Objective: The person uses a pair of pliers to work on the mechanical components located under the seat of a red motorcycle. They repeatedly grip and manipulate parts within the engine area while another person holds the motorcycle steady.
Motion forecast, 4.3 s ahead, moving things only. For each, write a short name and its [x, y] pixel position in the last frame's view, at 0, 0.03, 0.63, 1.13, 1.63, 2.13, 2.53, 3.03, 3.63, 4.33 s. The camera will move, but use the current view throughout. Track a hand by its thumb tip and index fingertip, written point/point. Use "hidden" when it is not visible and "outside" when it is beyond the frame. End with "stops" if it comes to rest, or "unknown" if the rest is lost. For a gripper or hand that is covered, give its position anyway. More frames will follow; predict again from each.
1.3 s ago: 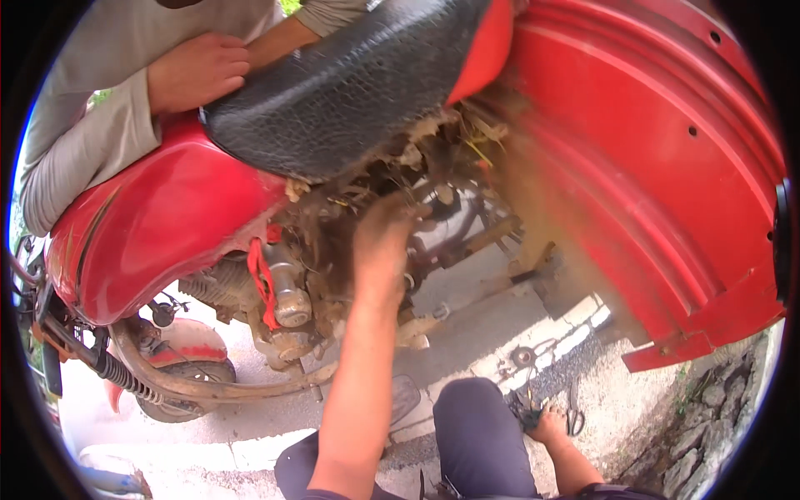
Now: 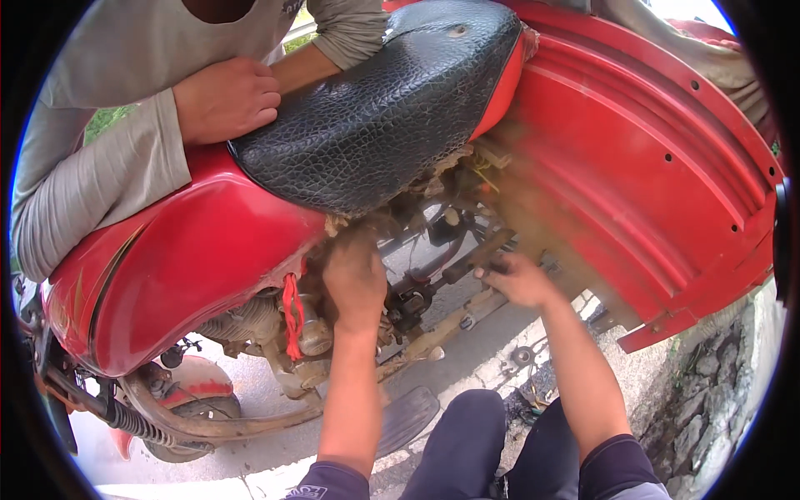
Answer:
small metal pliers: [496, 266] [498, 265] [421, 228] [415, 226] [417, 229] [434, 224] [439, 230] [419, 245] [400, 244] [418, 253]
left hand: [367, 243]/[367, 227] [368, 244]/[370, 226] [368, 237]/[373, 222] [380, 232]/[386, 212] [380, 233]/[388, 212] [389, 235]/[387, 220] [387, 237]/[385, 223] [384, 242]/[386, 227] [386, 253]/[389, 235] [391, 235]/[394, 235]
right hand: [480, 275]/[482, 275] [479, 273]/[481, 273] [406, 207]/[409, 217] [404, 206]/[405, 219] [407, 209]/[405, 216] [422, 213]/[418, 208] [437, 225]/[433, 219] [414, 248]/[415, 232] [402, 247]/[406, 238] [423, 258]/[426, 252]

